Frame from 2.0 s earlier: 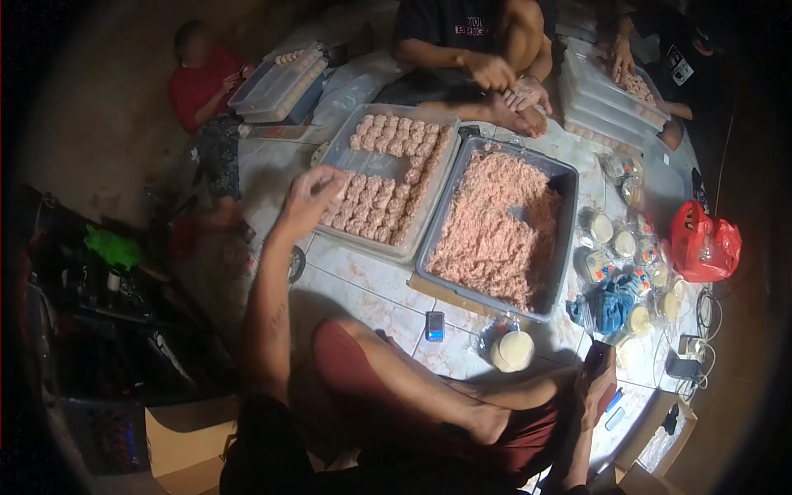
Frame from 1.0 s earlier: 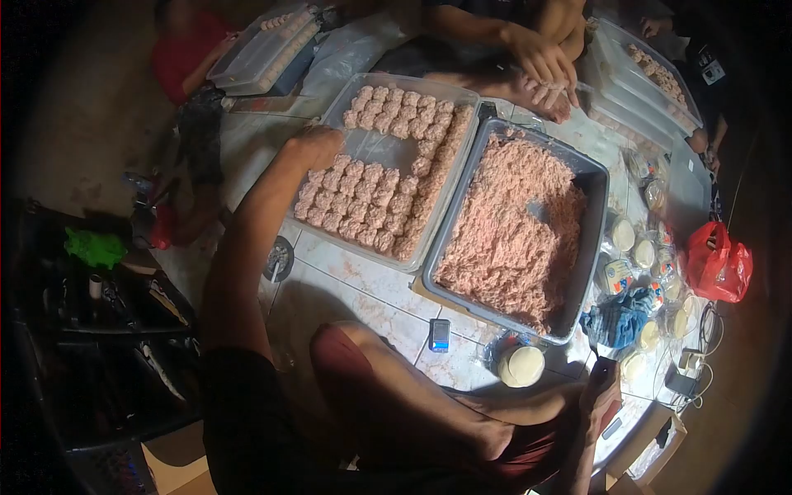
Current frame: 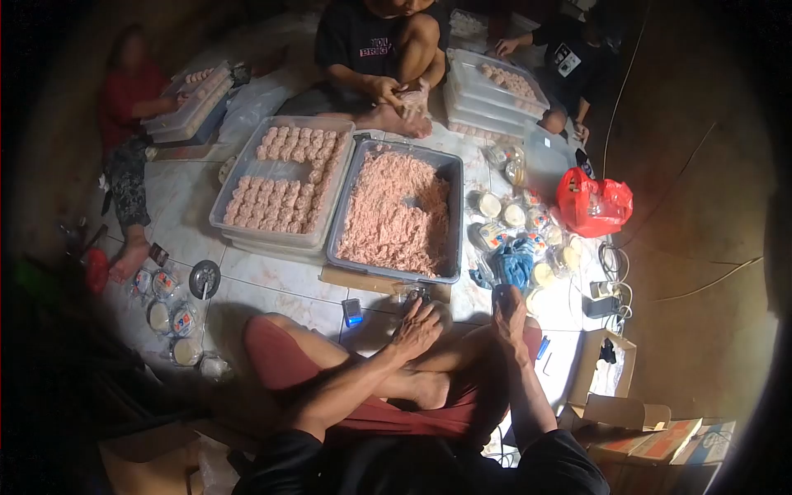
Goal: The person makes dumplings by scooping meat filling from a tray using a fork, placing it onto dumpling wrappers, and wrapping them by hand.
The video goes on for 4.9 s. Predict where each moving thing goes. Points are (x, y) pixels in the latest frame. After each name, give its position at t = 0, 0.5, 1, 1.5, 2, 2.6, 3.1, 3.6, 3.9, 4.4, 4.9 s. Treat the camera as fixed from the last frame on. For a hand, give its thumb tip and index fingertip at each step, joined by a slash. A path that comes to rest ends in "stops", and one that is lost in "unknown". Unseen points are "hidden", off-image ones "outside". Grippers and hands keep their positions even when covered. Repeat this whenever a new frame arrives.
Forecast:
metal fork: (493, 280) (468, 287) (479, 297) (477, 298) (386, 206) (379, 200) (368, 183) (355, 226) (409, 239) (447, 269) (455, 268)
round dumpling wrapper with filling: (434, 318) (434, 317) (435, 316) (434, 317) (403, 308) (368, 297) (370, 298) (365, 297) (381, 294) (382, 303) (402, 266)
left hand: (436, 337)/(443, 319) (422, 328)/(430, 317) (419, 327)/(425, 323) (431, 310)/(425, 312) (350, 270)/(355, 275) (352, 263)/(360, 283) (353, 264)/(359, 280) (352, 262)/(359, 280) (374, 275)/(384, 274) (347, 280)/(386, 279) (355, 244)/(401, 238)
right hand: (501, 299)/(501, 291) (479, 308)/(481, 304) (487, 318)/(491, 318) (485, 318)/(487, 316) (399, 202)/(399, 200) (386, 198)/(382, 192) (374, 185)/(371, 179) (369, 218)/(367, 220) (418, 244)/(420, 242) (462, 257)/(465, 255) (463, 284)/(462, 279)

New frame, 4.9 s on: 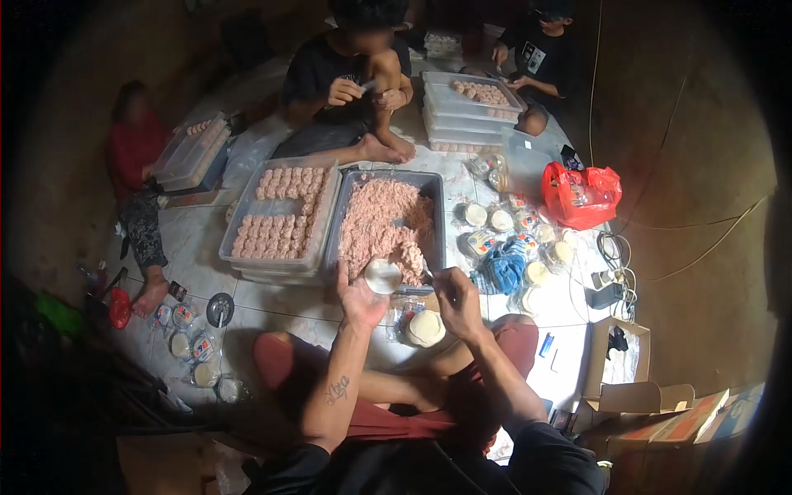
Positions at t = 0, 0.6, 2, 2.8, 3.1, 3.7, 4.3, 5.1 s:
metal fork: (427, 271) (389, 304) (419, 267) (394, 317) (402, 316) (386, 341) (392, 324) (405, 320)
round dumpling wrapper with filling: (382, 276) (357, 287) (373, 292) (370, 313) (377, 326) (368, 320) (371, 318) (366, 308)
left hand: (337, 260)/(379, 251) (318, 272)/(361, 258) (364, 275)/(378, 260) (336, 285)/(382, 282) (342, 291)/(392, 297) (330, 303)/(368, 294) (341, 300)/(376, 298) (395, 312)/(386, 310)
right hand: (436, 285)/(435, 280) (412, 326)/(400, 309) (434, 281)/(431, 275) (421, 328)/(406, 315) (424, 331)/(412, 320) (408, 354)/(396, 342) (417, 335)/(409, 327) (414, 324)/(406, 322)

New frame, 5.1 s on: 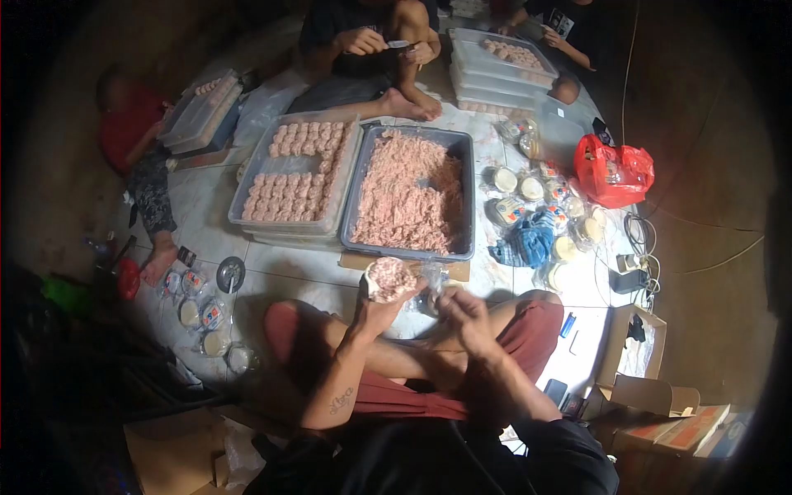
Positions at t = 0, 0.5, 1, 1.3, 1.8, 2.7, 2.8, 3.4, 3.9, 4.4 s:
metal fork: (432, 295) (440, 281) (435, 292) (435, 299) (431, 297) (425, 294) (434, 304) (416, 300) (438, 299) (429, 306)
round dumpling wrapper with filling: (390, 280) (399, 285) (391, 279) (387, 277) (392, 276) (399, 282) (376, 284) (401, 292) (393, 296) (403, 304)
left hand: (422, 286)/(412, 283) (431, 305)/(416, 280) (422, 294)/(398, 271) (423, 291)/(399, 258) (423, 293)/(402, 273) (425, 289)/(402, 275) (414, 304)/(396, 279) (438, 303)/(408, 288) (410, 312)/(399, 300) (423, 318)/(414, 298)
right hand: (442, 299)/(433, 296) (455, 301)/(449, 290) (458, 307)/(448, 297) (443, 317)/(432, 318) (442, 315)/(436, 306) (444, 319)/(433, 307) (445, 322)/(435, 317) (419, 321)/(413, 312) (467, 316)/(455, 307) (454, 324)/(456, 319)

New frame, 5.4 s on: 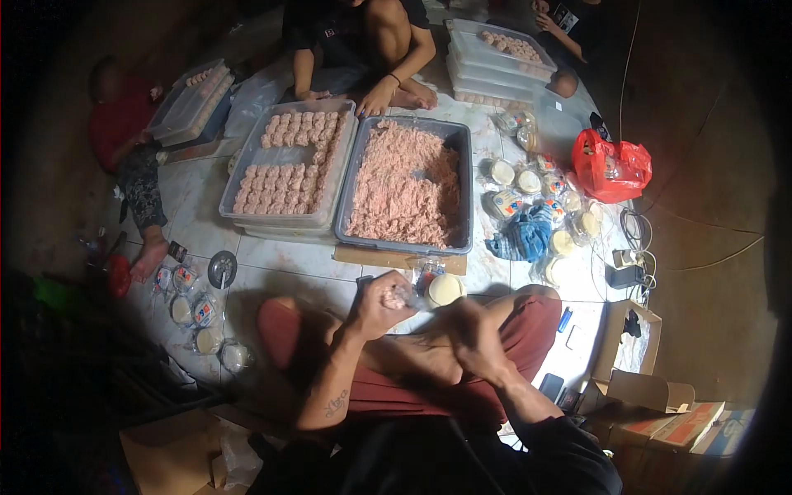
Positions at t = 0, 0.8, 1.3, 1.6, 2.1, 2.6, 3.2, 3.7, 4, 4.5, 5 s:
metal fork: (421, 303) (418, 299) (454, 281) (432, 302) (427, 298) (436, 300) (439, 300) (435, 247) hidden hidden hidden
round dumpling wrapper with filling: (395, 297) (401, 292) (394, 298) (405, 297) (398, 302) (394, 298) (393, 287) (386, 253) (328, 227) (296, 151) (302, 161)
left hand: (423, 306)/(409, 292) (419, 301)/(411, 284) (422, 314)/(413, 293) (426, 304)/(420, 293) (421, 310)/(412, 299) (423, 309)/(412, 293) (422, 302)/(412, 279) (397, 260)/(389, 241) (330, 238)/(323, 212) (308, 234)/(307, 230) (322, 240)/(323, 241)
right hand: (449, 317)/(449, 315) (447, 315)/(448, 312) (452, 296)/(451, 296) (465, 318)/(456, 311) (458, 323)/(457, 316) (457, 317)/(459, 314) (455, 315)/(456, 311) (445, 236)/(444, 233) (324, 220)/(320, 208) (289, 155)/(292, 154) (288, 144)/(289, 139)

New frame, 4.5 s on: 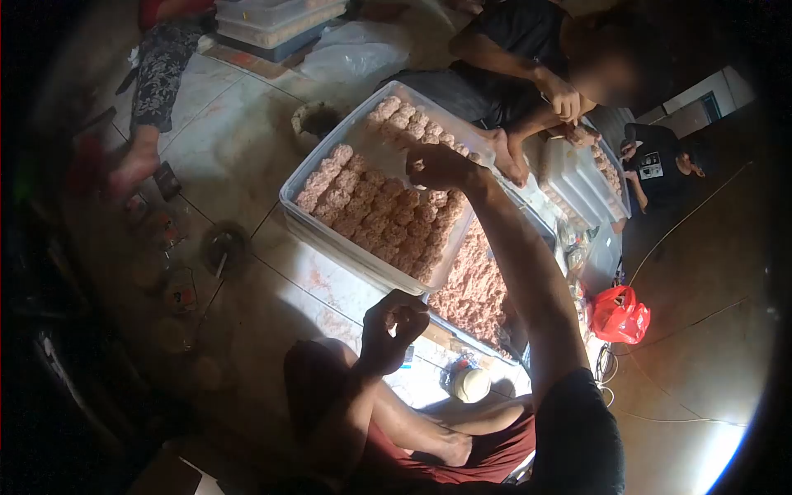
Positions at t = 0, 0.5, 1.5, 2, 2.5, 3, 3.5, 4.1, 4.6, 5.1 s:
metal fork: hidden hidden (530, 295) (509, 301) (511, 302) (513, 296) (518, 317) (518, 390) (503, 406) (543, 365)
round dumpling wrapper with filling: (416, 171) (418, 188) stops
round dumpling wrapper with filling: (473, 384) (473, 384) (473, 384) (473, 384) (490, 393) (485, 393) (482, 385) (512, 381) (483, 383) (425, 370)
left hand: (423, 316)/(422, 309) (437, 331)/(434, 330) (478, 408)/(484, 395) (474, 394)/(479, 386) (501, 392)/(490, 385) (494, 383)/(488, 380) (495, 378)/(491, 374) (501, 358)/(539, 350) (467, 365)/(508, 359) (407, 344)/(443, 351)
right hand: (411, 174)/(409, 170) (470, 195)/(469, 187) (528, 306)/(532, 297) (518, 308)/(516, 297) (510, 316)/(511, 307) (512, 304)/(515, 295) (531, 321)/(532, 315) (516, 406)/(526, 397) (512, 421)/(509, 409) (548, 373)/(543, 371)

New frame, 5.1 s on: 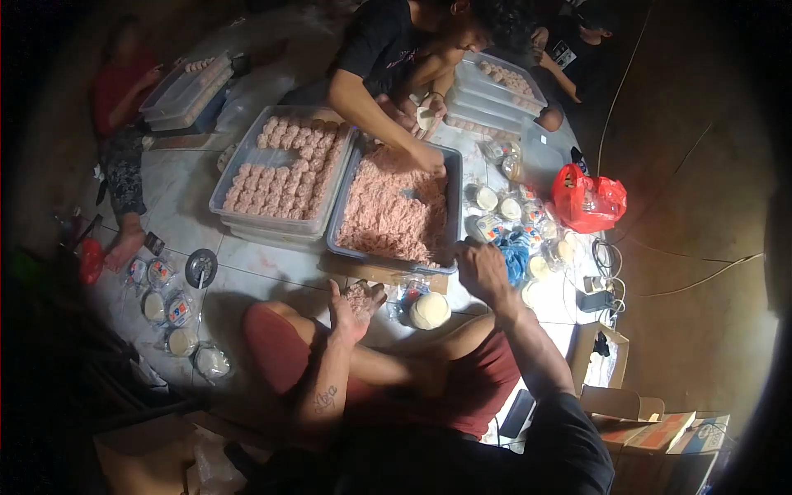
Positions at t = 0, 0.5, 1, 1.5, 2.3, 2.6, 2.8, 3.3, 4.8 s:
metal fork: (450, 251) (432, 269) (395, 303) (410, 305) (462, 267) (420, 316) (432, 292) (423, 305) (423, 313)
round dumpling wrapper with filling: (359, 301) (370, 294) (368, 296) (373, 311) (424, 305) (400, 290) (395, 286) (398, 298) (405, 305)
left hand: (326, 278)/(365, 278) (338, 273)/(373, 274) (324, 275)/(381, 271) (335, 283)/(391, 289) (437, 316)/(434, 294) (421, 304)/(408, 284) (428, 305)/(408, 279) (430, 314)/(413, 296) (432, 320)/(416, 299)
right hand: (458, 256)/(458, 258) (444, 274)/(445, 274) (421, 317)/(408, 304) (432, 320)/(416, 307) (460, 292)/(458, 287) (427, 322)/(421, 324) (448, 309)/(444, 308) (438, 318)/(430, 314) (424, 333)/(417, 328)

